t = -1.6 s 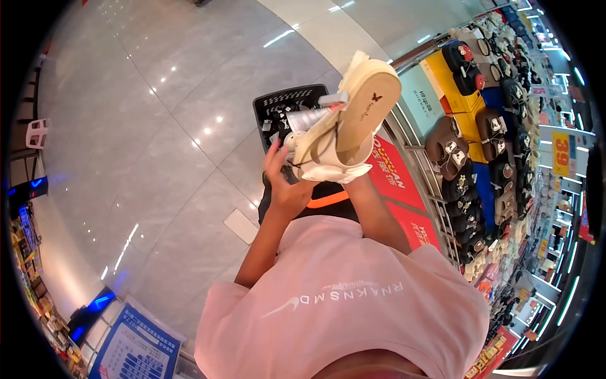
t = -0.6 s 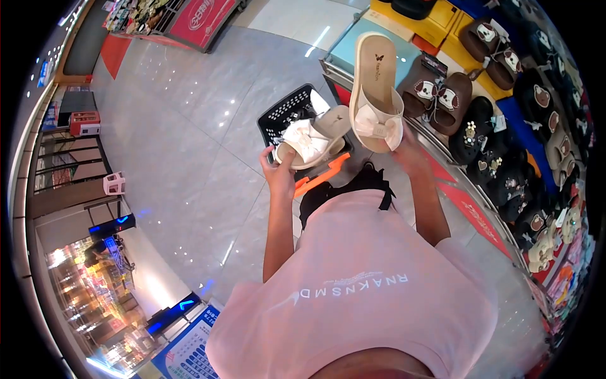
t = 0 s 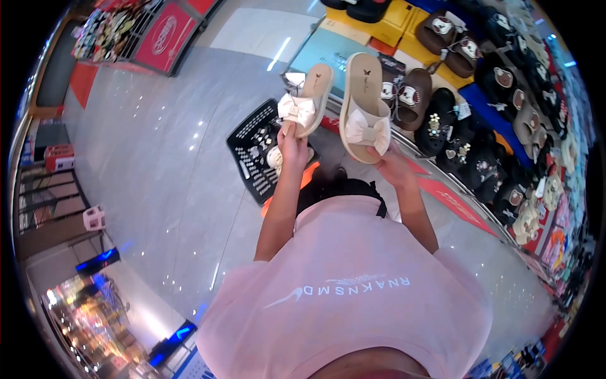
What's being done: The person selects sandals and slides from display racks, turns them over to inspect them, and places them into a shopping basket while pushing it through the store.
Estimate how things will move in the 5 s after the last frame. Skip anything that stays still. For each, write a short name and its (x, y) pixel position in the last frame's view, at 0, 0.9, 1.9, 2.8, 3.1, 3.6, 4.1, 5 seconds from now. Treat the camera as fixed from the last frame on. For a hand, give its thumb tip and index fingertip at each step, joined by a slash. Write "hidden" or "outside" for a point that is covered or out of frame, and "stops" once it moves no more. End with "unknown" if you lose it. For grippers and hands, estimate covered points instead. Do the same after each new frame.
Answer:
cream bow slide: (306, 102) (305, 71) (322, 54) stops
cream bow slide: (365, 108) (352, 68) stops
black shopping basket with orange handle: (265, 153) (265, 153) (265, 153) (249, 136) (207, 134) (177, 109) (192, 60) (206, 15)
left hand: (291, 123)/(288, 120) (297, 90)/(302, 86) (311, 72)/(305, 65) (277, 194)/(274, 194) (251, 171)/(251, 170) (217, 133)/(217, 132) (198, 109)/(197, 109) (198, 55)/(200, 55)
right hand: (369, 148)/(368, 122) (307, 96)/(310, 92) (332, 90)/(332, 93) (292, 174)/(291, 173) (275, 151)/(271, 149) (249, 117)/(248, 116) (218, 104)/(219, 103) (215, 57)/(217, 58)

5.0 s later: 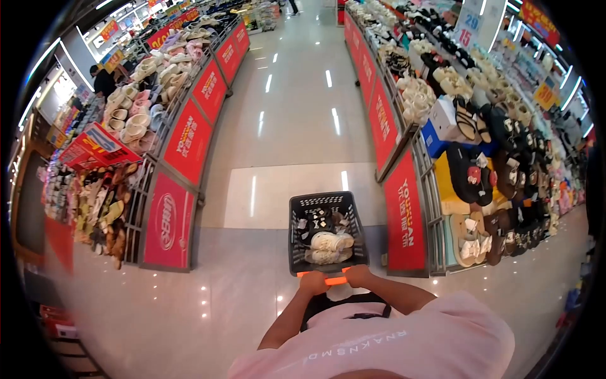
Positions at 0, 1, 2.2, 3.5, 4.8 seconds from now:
black shopping basket with orange handle: (327, 234) (324, 174) (316, 124) (325, 94) (331, 84)
left hand: (329, 285)/(326, 282) (320, 203)/(319, 201) (315, 128)/(313, 129) (314, 83)/(312, 84) (331, 66)/(331, 67)
right hand: (352, 280)/(352, 279) (340, 204)/(341, 205) (333, 134)/(333, 135) (327, 85)/(327, 87) (400, 54)/(406, 61)

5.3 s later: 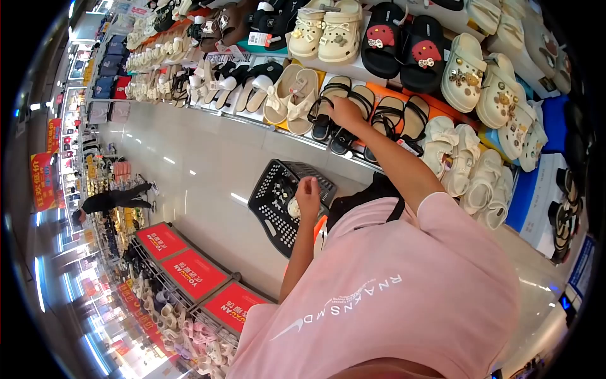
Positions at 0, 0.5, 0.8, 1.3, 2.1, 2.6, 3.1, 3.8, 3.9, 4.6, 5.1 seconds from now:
pair of black strappy sandals: (341, 114) (327, 126) (355, 177) (353, 197) (358, 227) (364, 229) (354, 240) (298, 224) (298, 225) (302, 218) (307, 210)
left hand: (315, 179)/(315, 179) (282, 158)/(309, 149) (250, 168)/(279, 133) (270, 203)/(282, 196) (290, 234)/(321, 234) (309, 258)/(332, 250) (303, 279)/(327, 263) (235, 262)/(251, 252) (234, 257)/(248, 251) (257, 253)/(260, 245) (281, 233)/(276, 229)
right hand: (326, 105)/(335, 106) (313, 144)/(323, 143) (335, 163)/(332, 176) (308, 204)/(305, 202) (308, 293)/(315, 293) (335, 292)/(338, 288) (358, 302)/(361, 283) (277, 287)/(280, 270) (268, 286)/(272, 271) (265, 252)/(268, 248) (278, 225)/(284, 215)

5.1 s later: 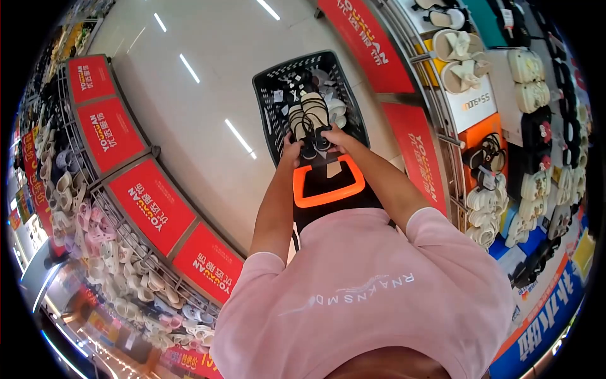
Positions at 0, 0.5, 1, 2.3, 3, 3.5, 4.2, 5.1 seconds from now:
black shopping basket with orange handle: (309, 109) (309, 109) (305, 124) (306, 64) (244, 29) (222, 7) outside outside
pair of black strappy sandals: (311, 126) (296, 120) (209, 14) stops
left hand: (302, 142)/(290, 131) (312, 148)/(302, 137) (315, 189)/(314, 187) (301, 125)/(296, 130) (259, 66)/(256, 74) (227, 37)/(226, 44) (211, 3)/(209, 8) outside
right hand: (320, 135)/(325, 125) (322, 144)/(324, 133) (332, 185)/(340, 185) (318, 113)/(323, 112) (275, 54)/(283, 55) (246, 25)/(255, 26) outside outside

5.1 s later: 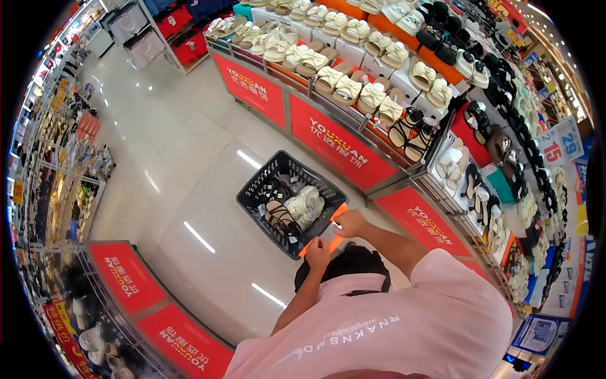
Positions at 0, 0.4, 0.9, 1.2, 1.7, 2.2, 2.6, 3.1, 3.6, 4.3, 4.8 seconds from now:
black shopping basket with orange handle: (291, 203) (285, 186) (274, 165) (263, 153) (233, 141) (228, 127) (227, 125) (224, 127) (219, 120) (174, 112) (174, 112)
pair of white bow sandals with pearl straps: (276, 44) (276, 44) (276, 44) (276, 44) (276, 44) (276, 44) (276, 44) (277, 49) (272, 47) (219, 77) (207, 89)
left hand: (324, 240)/(323, 244) (303, 224)/(302, 228) (282, 202)/(281, 206) (270, 193)/(269, 197) (250, 170)/(249, 174) (229, 153)/(229, 158) (226, 142)/(223, 144) (223, 146)/(223, 148) (222, 136)/(221, 141) (198, 81)/(215, 68) (193, 92)/(210, 81)
right hand: (336, 227)/(342, 225) (319, 212)/(324, 212) (296, 189)/(300, 188) (283, 176)/(288, 176) (260, 159)/(267, 160) (242, 145)/(247, 147) (265, 36)/(269, 38) (264, 38)/(272, 39) (260, 37)/(266, 37) (205, 63)/(209, 51) (180, 76)/(185, 64)

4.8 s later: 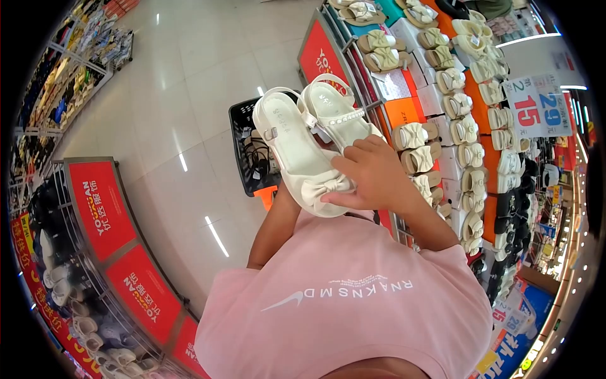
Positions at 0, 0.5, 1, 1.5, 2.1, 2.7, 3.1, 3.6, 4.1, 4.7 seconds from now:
pair of white bow sandals with pearl straps: (317, 142) (335, 144) (322, 146) (314, 148) (314, 160) (321, 175) (314, 173) (278, 161) (281, 157) (285, 145)
left hand: (297, 133)/(325, 129) (266, 130)/(275, 106) (268, 128)/(260, 113) (254, 136)/(253, 121) (246, 144)/(273, 128) (304, 154)/(302, 148) (298, 141)/(296, 136) (235, 167)/(238, 168) (240, 169)/(256, 150) (290, 183)/(283, 189)
right hand: (327, 195)/(344, 171) (373, 144)/(364, 147) (352, 140)/(336, 148) (347, 130)/(329, 142) (321, 205)/(333, 182) (337, 210)/(339, 184) (333, 211)/(336, 184) (290, 189)/(295, 169) (272, 153)/(276, 154) (281, 140)/(274, 148)

